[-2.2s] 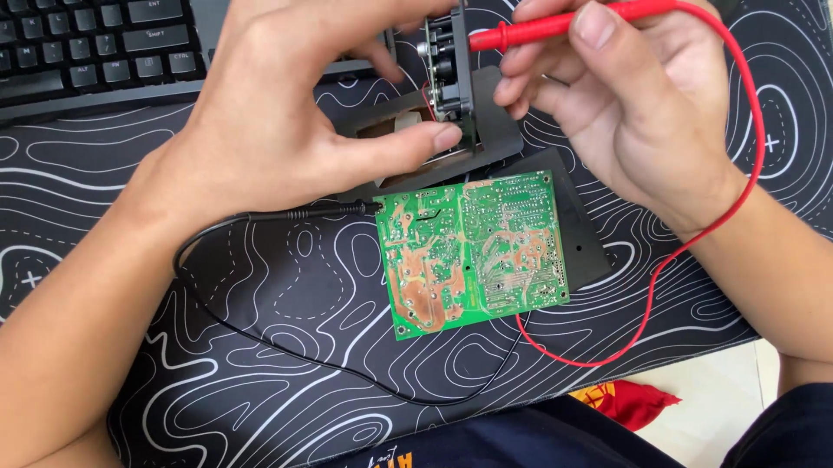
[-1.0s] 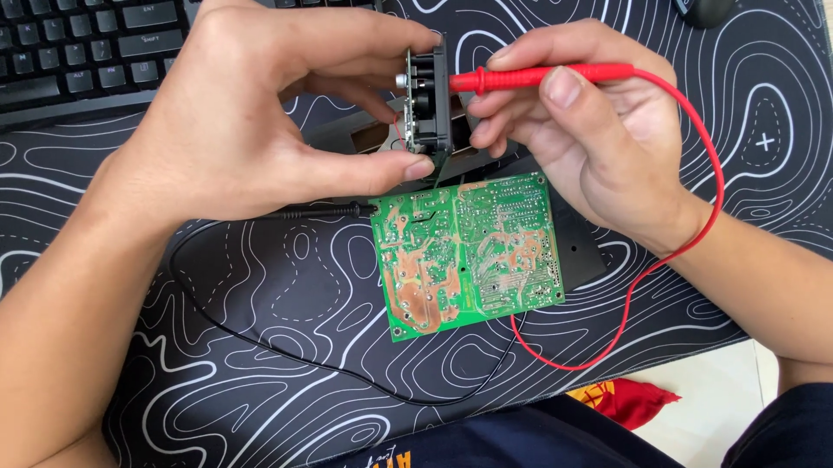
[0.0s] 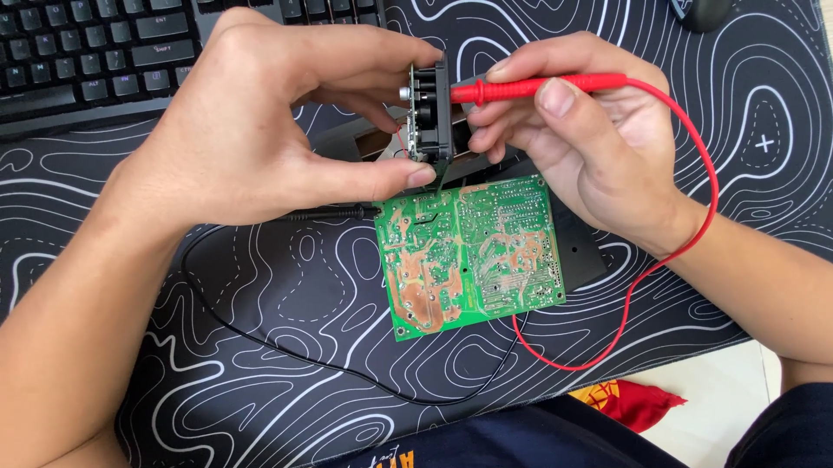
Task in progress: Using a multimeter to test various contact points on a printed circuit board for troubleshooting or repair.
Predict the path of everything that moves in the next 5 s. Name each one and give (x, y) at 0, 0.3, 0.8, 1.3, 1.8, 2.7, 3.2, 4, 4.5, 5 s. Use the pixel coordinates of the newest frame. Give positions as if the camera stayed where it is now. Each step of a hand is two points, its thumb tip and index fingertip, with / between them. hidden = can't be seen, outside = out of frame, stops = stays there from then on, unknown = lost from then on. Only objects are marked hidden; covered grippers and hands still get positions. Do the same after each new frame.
black plastic module with battery compartment: (432, 120) (428, 125) (433, 128) (418, 135) (419, 118) stops
red multimeter probe: (534, 88) (530, 92) (522, 117) (551, 127) (545, 174) (583, 158) (582, 127) (627, 151) (612, 188) (592, 229)
black multimeter probe: (315, 214) (315, 214) (315, 214) (315, 214) (315, 214) (315, 214) (315, 214) (302, 206) (281, 209) (273, 226)
green printed circuit board: (470, 257) (470, 257) (470, 257) (470, 257) (470, 257) (470, 257) (470, 257) (464, 250) (440, 263) (437, 279)
left hand: (427, 180)/(435, 59) (425, 188)/(430, 65) (435, 199)/(452, 55) (381, 189)/(382, 108) (406, 151)/(379, 79) (364, 190)/(357, 86) (359, 184)/(353, 88) (379, 217)/(367, 273) (362, 246)/(363, 269) (348, 252)/(359, 267)
right hand: (542, 91)/(499, 72) (535, 97)/(495, 79) (514, 127)/(479, 98) (528, 113)/(519, 132) (517, 184)/(506, 190) (561, 151)/(547, 159) (565, 115)/(546, 121) (636, 165)/(600, 191) (631, 202)/(616, 233) (629, 258)/(606, 273)

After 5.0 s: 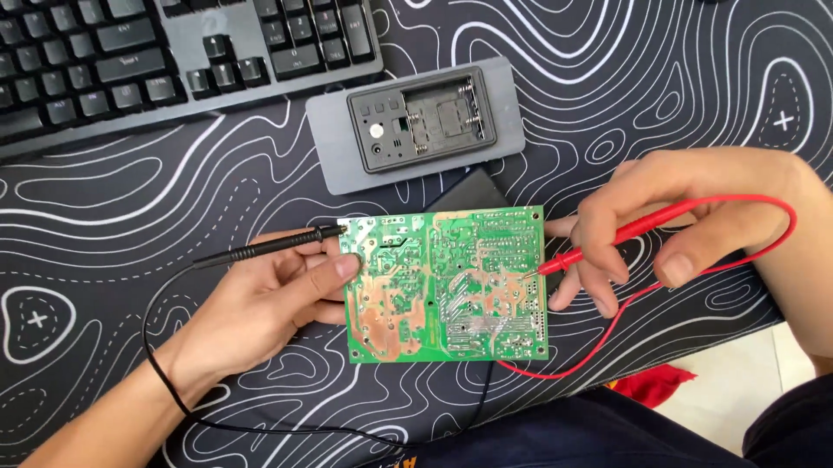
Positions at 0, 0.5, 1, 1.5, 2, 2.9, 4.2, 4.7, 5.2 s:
red multimeter probe: (614, 238) (659, 249) (647, 258) (623, 155) (546, 187) (531, 209) hidden (506, 263) (508, 233)
black multimeter probe: (268, 247) (261, 240) (258, 259) (227, 268) (163, 266) (230, 290) (241, 246) (227, 258) (207, 240)
green printed circuit board: (445, 285) (436, 264) (442, 239) (416, 208) (384, 226) (414, 270) (409, 248) (416, 262) (418, 262)
flat black multimeter body: (479, 195) (479, 195) (479, 195) (479, 195) (516, 294) (522, 251) (531, 257) stops
left hand: (350, 264)/(363, 278) (326, 259)/(330, 237) (343, 271)/(328, 273) (324, 257)/(344, 236) (252, 273)/(263, 266) (333, 287)/(343, 299) (331, 284)/(371, 240) (333, 274)/(373, 249) (316, 214)/(303, 273)
right hand: (660, 274)/(629, 282) (763, 308)/(675, 300) (714, 325)/(644, 310) (575, 285)/(615, 212) (541, 314)/(523, 238) (512, 317)/(524, 234) outside (503, 266)/(489, 262) (491, 264)/(468, 253)

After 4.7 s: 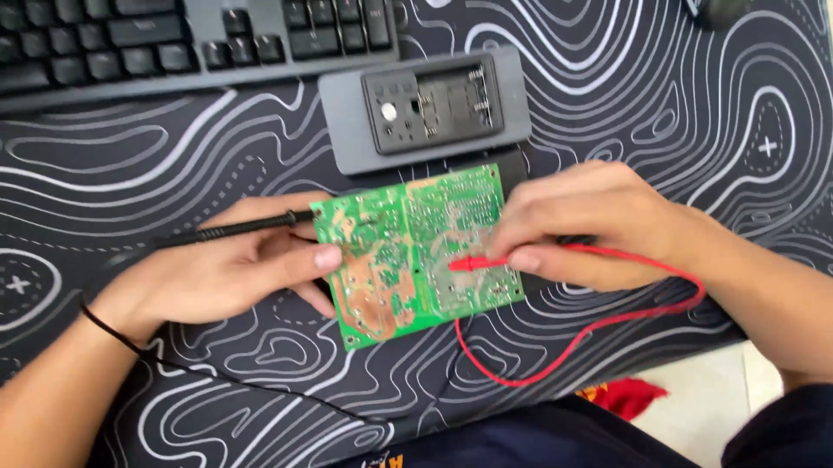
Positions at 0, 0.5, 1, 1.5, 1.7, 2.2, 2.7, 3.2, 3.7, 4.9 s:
red multimeter probe: (514, 257) (518, 227) (547, 202) (542, 200) (537, 213) (520, 222) (529, 220) (538, 215) (542, 211) (534, 222)
black multimeter probe: (237, 229) (217, 210) (217, 234) (214, 198) (217, 191) (225, 193) (232, 194) (238, 198) (240, 201) (234, 186)
left hand: (339, 257)/(379, 237) (326, 196)/(306, 256) (333, 225)/(313, 277) (325, 201)/(318, 255) (327, 199)/(314, 260) (328, 200)/(313, 257) (328, 198)/(318, 252) (342, 184)/(345, 242) (343, 207)/(331, 238) (333, 179)/(299, 233)
right hand: (512, 259)/(496, 256) (500, 256)/(477, 245) (508, 212)/(501, 203) (512, 205)/(497, 195) (507, 214)/(490, 205) (509, 235)/(487, 215) (510, 234)/(492, 213) (524, 214)/(503, 215) (522, 215)/(506, 200) (513, 228)/(496, 211)

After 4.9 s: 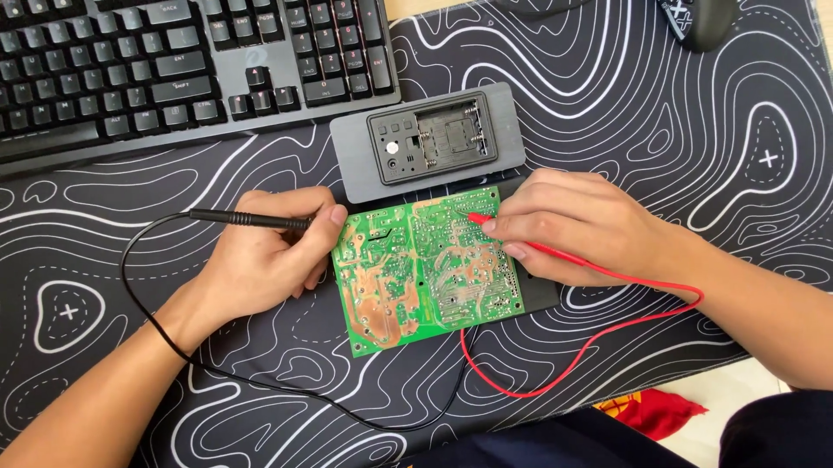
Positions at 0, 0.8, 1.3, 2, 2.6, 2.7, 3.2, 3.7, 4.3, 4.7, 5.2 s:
red multimeter probe: (527, 242) (536, 238) (536, 236) (543, 232) (528, 250) (528, 257) (514, 294) (557, 278) (561, 234) (562, 238) (559, 303)
black multimeter probe: (252, 220) (253, 221) (256, 220) (251, 217) (253, 218) (252, 214) (256, 194) (240, 205) (247, 217) stops
green printed circuit board: (427, 270) (429, 270) (426, 272) (427, 270) (424, 270) (424, 270) (402, 282) (411, 264) (413, 261) (416, 261) (421, 260)
left hand: (340, 209)/(311, 259) (339, 212)/(312, 259) (339, 212)/(306, 258) (339, 207)/(326, 261) (341, 208)/(327, 260) (337, 209)/(329, 257) (341, 200)/(314, 249) (331, 199)/(315, 259) (343, 216)/(316, 278) (340, 214)/(310, 277) (339, 213)/(311, 269)
right hand: (508, 248)/(491, 233) (513, 241)/(500, 230) (513, 238)/(498, 228) (519, 227)/(501, 228) (507, 247)/(487, 241) (504, 259)/(486, 251) (488, 297)/(487, 286) (546, 293)/(518, 276) (545, 230)/(522, 240) (542, 232)/(519, 241) (527, 308)/(509, 314)

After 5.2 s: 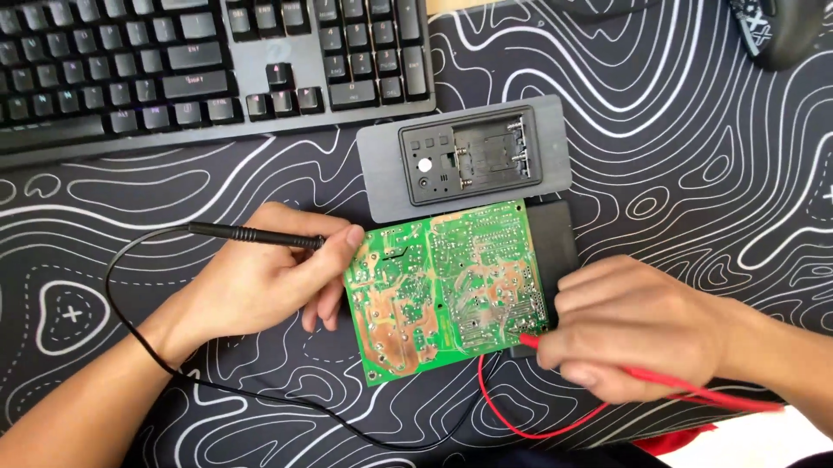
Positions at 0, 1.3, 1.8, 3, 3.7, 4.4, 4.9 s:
red multimeter probe: (601, 363) (591, 266) (578, 293) (589, 244) (580, 278) (561, 309) (560, 333)
right hand: (567, 369)/(541, 363) (571, 286)/(541, 279) (551, 318)/(533, 300) (570, 251)/(545, 234) (554, 287)/(531, 257) (533, 307)/(520, 283) (529, 333)/(513, 310)

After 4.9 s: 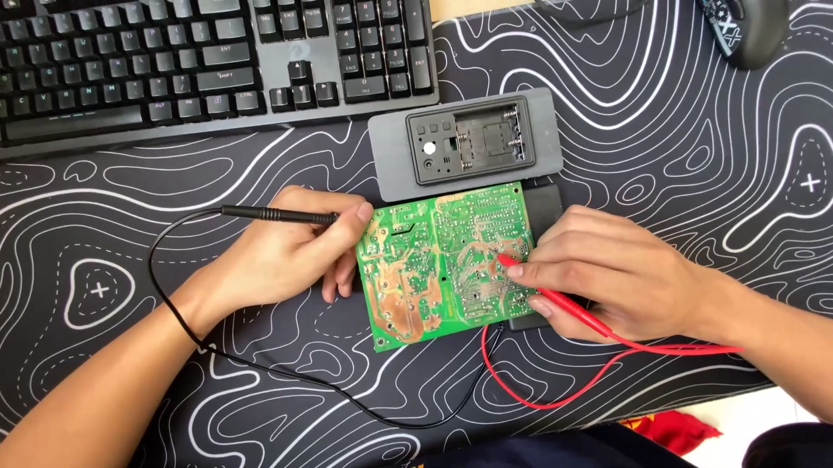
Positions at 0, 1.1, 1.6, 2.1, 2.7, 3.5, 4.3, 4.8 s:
red multimeter probe: (554, 295) (585, 282) stops
black multimeter probe: (281, 214) (286, 220) (324, 153) (358, 153) (349, 157) (410, 223) (402, 258) (400, 257)
left hand: (369, 210)/(343, 268) (363, 234)/(361, 245) (354, 220)/(340, 261) (362, 222)/(347, 258) (350, 215)/(327, 263) (358, 226)/(348, 248) stops
right hand: (526, 297)/(511, 275) (554, 286)/(532, 279) (556, 278)/(536, 271) stops

